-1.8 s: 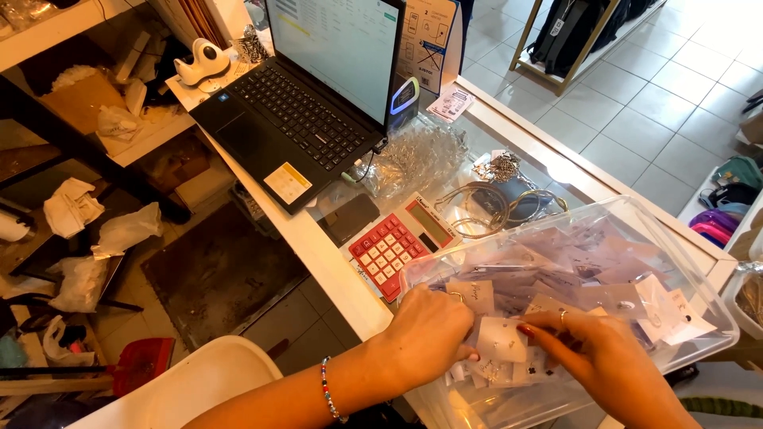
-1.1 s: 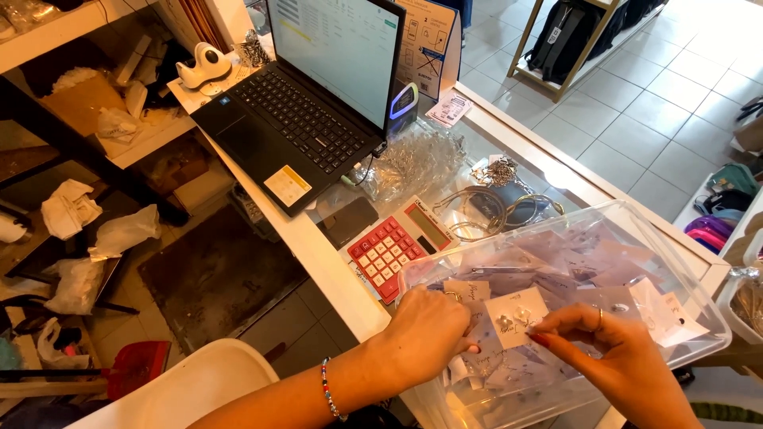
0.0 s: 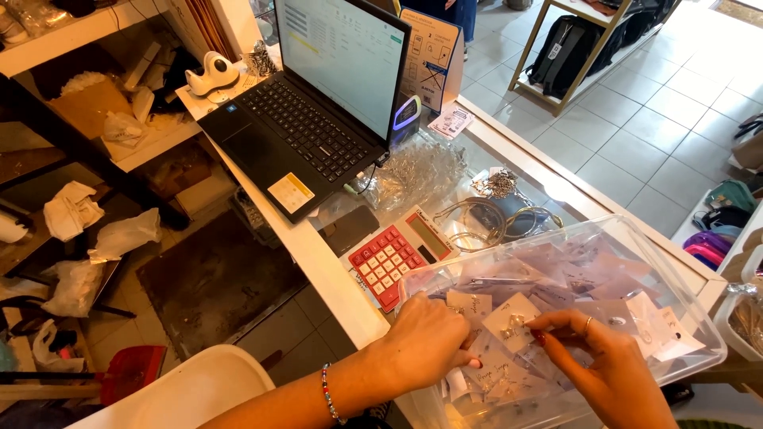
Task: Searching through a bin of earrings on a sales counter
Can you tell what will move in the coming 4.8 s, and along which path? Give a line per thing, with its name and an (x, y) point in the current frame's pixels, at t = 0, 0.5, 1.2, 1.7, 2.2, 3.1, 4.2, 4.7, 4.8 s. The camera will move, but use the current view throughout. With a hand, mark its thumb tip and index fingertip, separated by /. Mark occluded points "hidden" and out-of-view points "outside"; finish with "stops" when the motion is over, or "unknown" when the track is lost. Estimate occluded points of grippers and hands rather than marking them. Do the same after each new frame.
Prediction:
white card with ornate silver earrings: (514, 322) (534, 354) (527, 328) (527, 328) hidden hidden hidden hidden hidden
small white earring card: hidden hidden hidden (497, 361) (541, 389) (544, 384) hidden hidden hidden
white card with stud earrings: hidden hidden hidden hidden hidden (544, 341) (512, 302) (514, 291) (514, 291)
left hand: (480, 364)/(451, 354) (472, 386)/(455, 367) (481, 373)/(451, 363) (468, 407)/(456, 364) (472, 376)/(491, 356) (481, 325)/(495, 320) (504, 402)/(557, 420) (482, 352)/(471, 346) (496, 389)/(512, 351)
right hand: (544, 341)/(532, 330) (562, 356)/(562, 352) (556, 333)/(577, 301) (519, 369)/(524, 366) (562, 390)/(561, 388) (570, 381)/(567, 383) (531, 333)/(519, 320) (557, 376)/(545, 368) (553, 374)/(538, 364)

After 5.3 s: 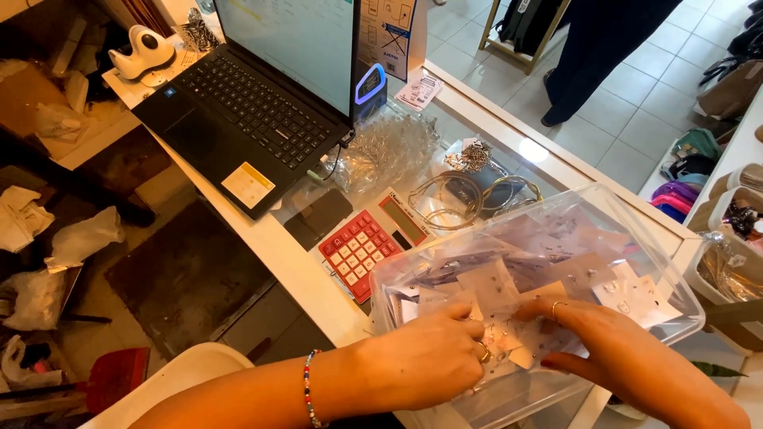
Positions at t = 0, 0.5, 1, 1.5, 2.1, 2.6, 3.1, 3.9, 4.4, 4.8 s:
white card with stud earrings: (489, 288) (491, 298) (501, 302) (513, 279) (508, 303) (494, 281) (473, 263) (481, 269) (464, 271) (484, 284)
left hand: (474, 381)/(459, 379) (455, 401)/(447, 387) (490, 363)/(492, 364) (495, 352)/(507, 340) (500, 366)/(521, 347) (491, 345)/(510, 322) (504, 304)/(510, 299) (522, 340)/(538, 343) (497, 352)/(498, 350) (477, 381)/(480, 387)
right hand: (541, 368)/(517, 317) (585, 346)/(524, 317) (562, 333)/(528, 308) (571, 326)/(545, 317) (574, 328)/(565, 327) (588, 342)/(564, 365) (585, 343)/(550, 342) (581, 336)/(559, 315) (576, 348)/(543, 320) (579, 348)/(554, 331)

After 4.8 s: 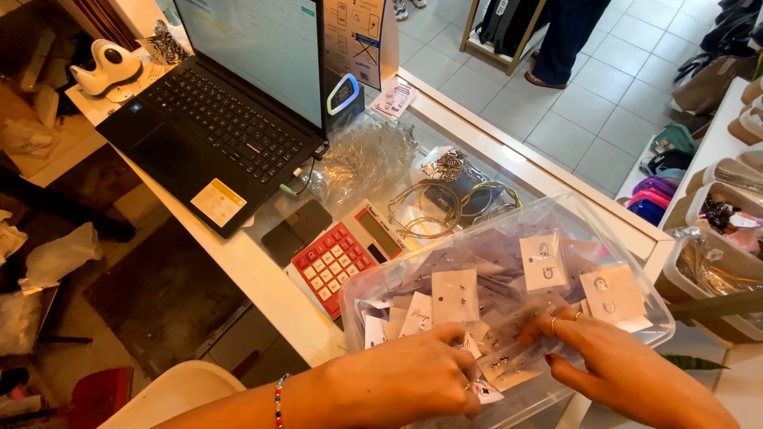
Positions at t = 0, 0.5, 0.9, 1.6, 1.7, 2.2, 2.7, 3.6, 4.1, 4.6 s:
clear plastic bin of earrings: (507, 312) (507, 312) (490, 326) (493, 330) (491, 329) (479, 330) (475, 331) (466, 337) (469, 335) (475, 335)
white card with silver hoop earrings: (542, 261) (542, 261) (561, 284) hidden hidden hidden hidden hidden hidden hidden
left hand: (449, 405)/(452, 412) (448, 421)/(445, 420) (472, 395)/(488, 407) (538, 290)/(577, 276) (520, 292)/(576, 271) (500, 310)/(529, 324) (482, 327)/(489, 322) (499, 297)/(489, 291) (467, 272)/(481, 266) (459, 320)/(495, 326)
right hand: (555, 362)/(531, 344) (532, 367)/(514, 346) (555, 331)/(566, 269) (464, 378)/(460, 329) (460, 380)/(455, 331) (587, 358)/(574, 353) (507, 326)/(520, 278) (572, 282)/(561, 270) (566, 281)/(560, 256) (553, 312)/(526, 294)

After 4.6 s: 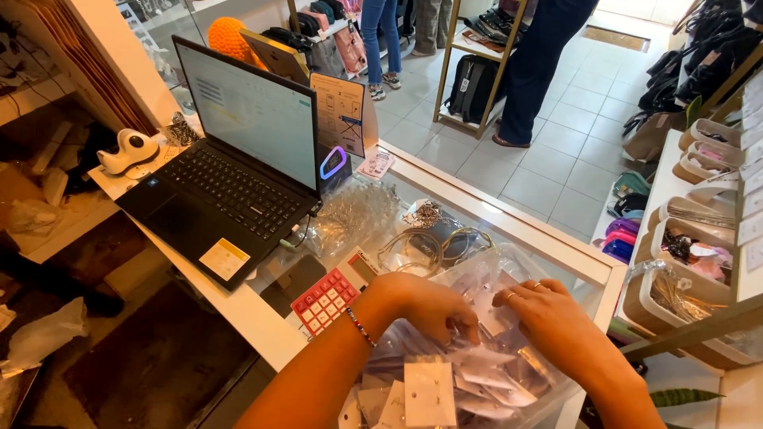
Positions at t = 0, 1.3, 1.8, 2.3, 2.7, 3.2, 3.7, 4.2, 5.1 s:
left hand: (442, 339)/(474, 343) (439, 373)/(458, 365) (457, 367)/(448, 362) (453, 361)/(446, 356) (450, 372)/(434, 336) (450, 367)/(441, 352) (461, 367)/(460, 378) (483, 395)/(475, 375) (484, 391)/(501, 364)
right hand: (522, 327)/(497, 313) (494, 333)/(494, 337) (489, 362)/(480, 354) (514, 364)/(531, 371) (523, 358)/(529, 366) (522, 358)/(531, 363) (525, 349)/(533, 362) (519, 326)/(521, 329) (510, 327)/(484, 300)

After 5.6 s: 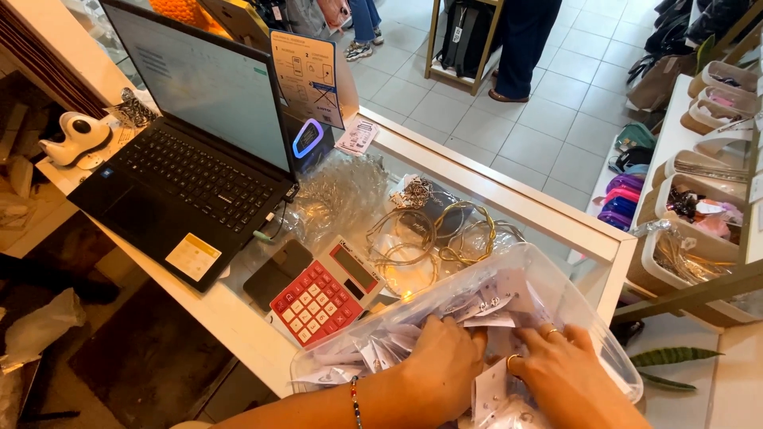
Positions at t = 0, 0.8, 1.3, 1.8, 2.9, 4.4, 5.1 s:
left hand: (471, 376)/(468, 351) (487, 379)/(461, 348) (487, 379)/(457, 348) (468, 373)/(459, 355) (509, 338)/(538, 320) (489, 351)/(491, 339) outside
right hand: (525, 380)/(519, 379) (530, 346)/(527, 330) (535, 334)/(531, 315) (514, 347)/(502, 340) (463, 397)/(479, 355) (505, 353)/(504, 323) (563, 379)/(539, 371)

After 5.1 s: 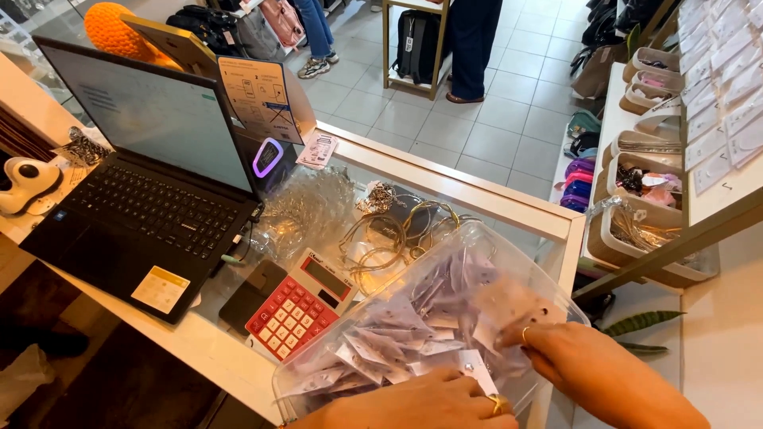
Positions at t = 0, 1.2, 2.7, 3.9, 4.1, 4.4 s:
clear plastic bin of earrings: (432, 343) (423, 342) (416, 338) stops
left hand: outside (464, 426)/(454, 382) (425, 410)/(432, 392) (415, 377)/(428, 371) (419, 379)/(431, 370) (413, 377)/(428, 375)
right hand: (526, 354)/(506, 350) (512, 317)/(494, 288) (528, 342)/(518, 348) (478, 319)/(479, 320) (477, 325)/(476, 305) (488, 340)/(478, 337)

